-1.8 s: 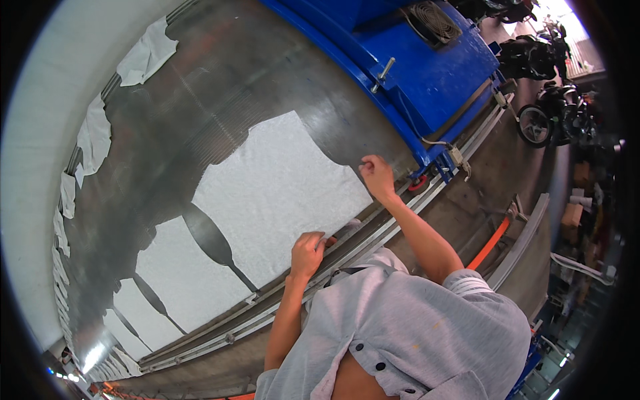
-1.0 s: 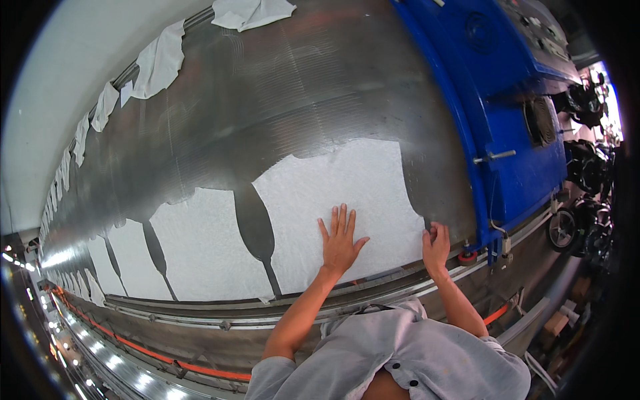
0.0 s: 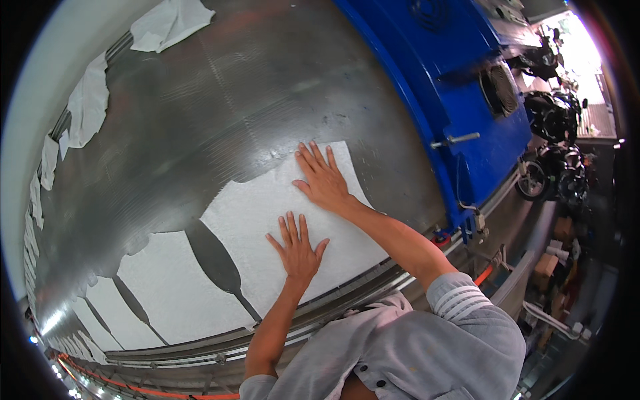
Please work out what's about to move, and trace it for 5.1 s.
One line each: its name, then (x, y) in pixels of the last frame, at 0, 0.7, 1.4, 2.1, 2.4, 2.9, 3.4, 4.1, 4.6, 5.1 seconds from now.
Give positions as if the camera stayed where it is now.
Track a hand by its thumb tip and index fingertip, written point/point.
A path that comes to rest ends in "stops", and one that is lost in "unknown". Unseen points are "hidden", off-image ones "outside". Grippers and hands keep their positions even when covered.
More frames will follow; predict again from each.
left hand: (326, 239)/(300, 217) (316, 235)/(288, 219) (283, 295)/(255, 301) (260, 368)/(259, 367) (305, 338)/(309, 336) (248, 346)/(256, 340) (182, 378)/(188, 376) (169, 365)/(174, 364) (138, 373)/(141, 374) (128, 372)/(129, 371)
right hand: (296, 182)/(300, 153) (358, 232)/(365, 207) (272, 198)/(266, 174) (164, 297)/(149, 287) (162, 364)/(157, 360) (173, 368)/(172, 364) (152, 332)/(153, 329) (113, 345)/(114, 343) (111, 340)/(112, 339) (98, 342)/(97, 339)

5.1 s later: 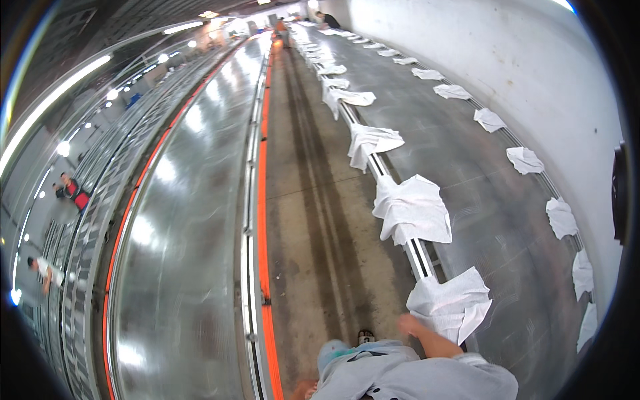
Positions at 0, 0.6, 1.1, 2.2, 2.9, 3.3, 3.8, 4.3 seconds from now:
light grey shirt fabric panel: (332, 70) (332, 70) (332, 70) (332, 70) (332, 72) (326, 52) (342, 50) (346, 57)
left hand: (315, 367)/(316, 369) (279, 255)/(280, 255) (289, 181)/(291, 186) (306, 77)/(307, 80) (330, 77)/(329, 76) (321, 51)/(321, 52) (341, 49)/(344, 48) (336, 59)/(341, 58)
right hand: (396, 327)/(400, 327) (373, 262)/(374, 267) (351, 185)/(353, 186) (329, 83)/(328, 85) (324, 74)/(325, 79) (328, 60)/(332, 64) (353, 54)/(357, 56) (347, 66)/(354, 67)

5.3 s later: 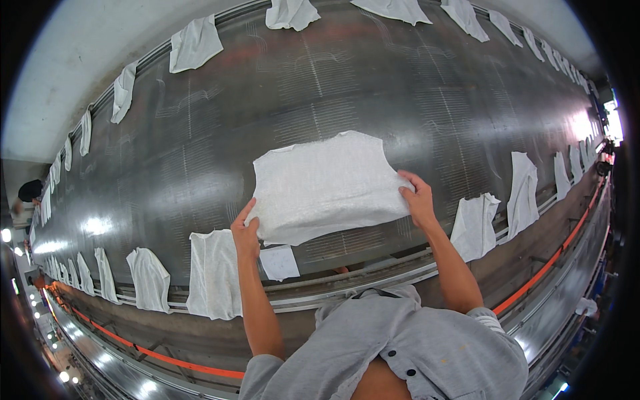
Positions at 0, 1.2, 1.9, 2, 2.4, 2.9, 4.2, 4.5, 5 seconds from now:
light grey shirt fabric panel: (328, 190) (329, 197) (329, 197) (328, 198) (330, 200) (333, 206) (330, 220) (332, 216) (329, 210)
left hand: (258, 222)/(254, 200) (272, 239)/(264, 221) (277, 240)/(268, 223) (274, 238)/(266, 221) (275, 249)/(270, 243) (269, 244)/(270, 241) (280, 281)/(274, 265) (281, 281)/(274, 265) (301, 284)/(298, 278)
right hand: (402, 186)/(401, 172) (402, 207)/(401, 195) (403, 205)/(403, 191) (398, 209)/(404, 193) (396, 225)/(404, 217) (401, 216)/(404, 215) (405, 248)/(405, 241) (401, 249)/(402, 242) (392, 262)/(399, 258)

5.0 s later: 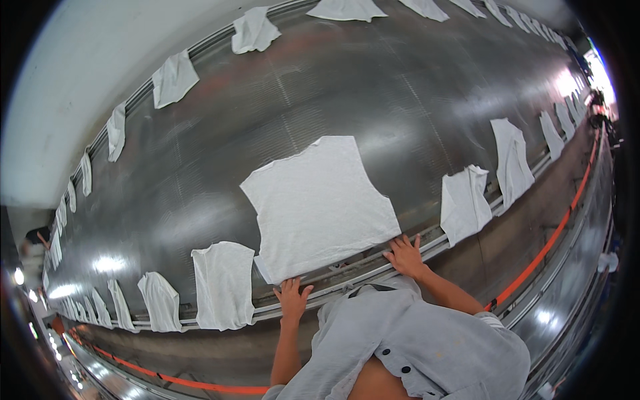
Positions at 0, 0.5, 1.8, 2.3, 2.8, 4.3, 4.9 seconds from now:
left hand: (301, 287)/(297, 281) (251, 213)/(247, 213) (287, 182)/(276, 170) (294, 188)/(287, 179) (311, 189)/(298, 173) (335, 171)/(321, 152) unknown
right hand: (388, 253)/(395, 248) (345, 182)/(346, 180) (319, 156)/(317, 151) (337, 175)/(334, 171) (313, 173)/(305, 163) (360, 146)/(363, 149) (395, 152)/(395, 154)

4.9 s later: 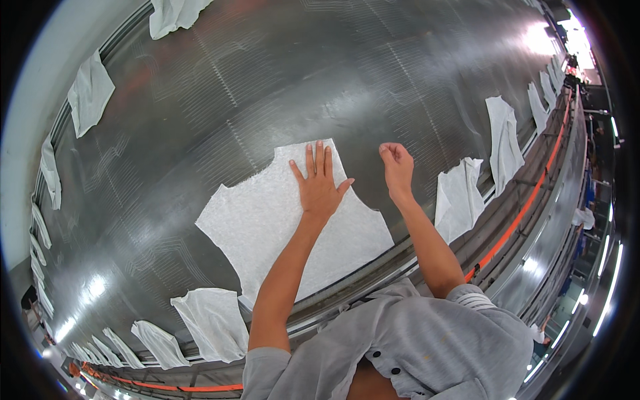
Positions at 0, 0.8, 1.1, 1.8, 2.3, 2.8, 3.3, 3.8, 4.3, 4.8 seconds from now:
light grey shirt fabric panel: (458, 199) (458, 199) (458, 199) (458, 199) (457, 197) (467, 226) (487, 195) (443, 132) (445, 133) (442, 137)
right hand: (383, 148)/(381, 149) (383, 211)/(385, 208) (391, 201)/(391, 199) (427, 211)/(425, 208) (459, 196)/(463, 190) (481, 202)/(470, 203) (495, 134)/(493, 127) (451, 106)/(448, 97) (458, 112)/(455, 102) (457, 120)/(454, 111)

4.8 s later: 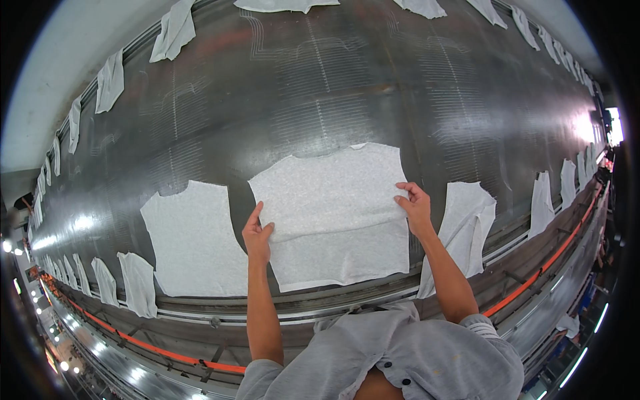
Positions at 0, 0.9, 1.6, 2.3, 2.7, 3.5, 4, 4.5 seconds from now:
left hand: (273, 226)/(262, 204) (276, 225)/(264, 203) (301, 207)/(274, 193) (315, 175)/(295, 153) (370, 199)/(356, 170) (380, 193)/(374, 166) (396, 181)/(396, 156) (263, 253)/(257, 254)
right hand: (396, 200)/(396, 188) (392, 199)/(395, 187) (397, 198)/(399, 186) (398, 195)/(400, 187) (398, 198)/(398, 189) (393, 196)/(390, 183) (397, 195)/(400, 182) (401, 241)/(406, 244)

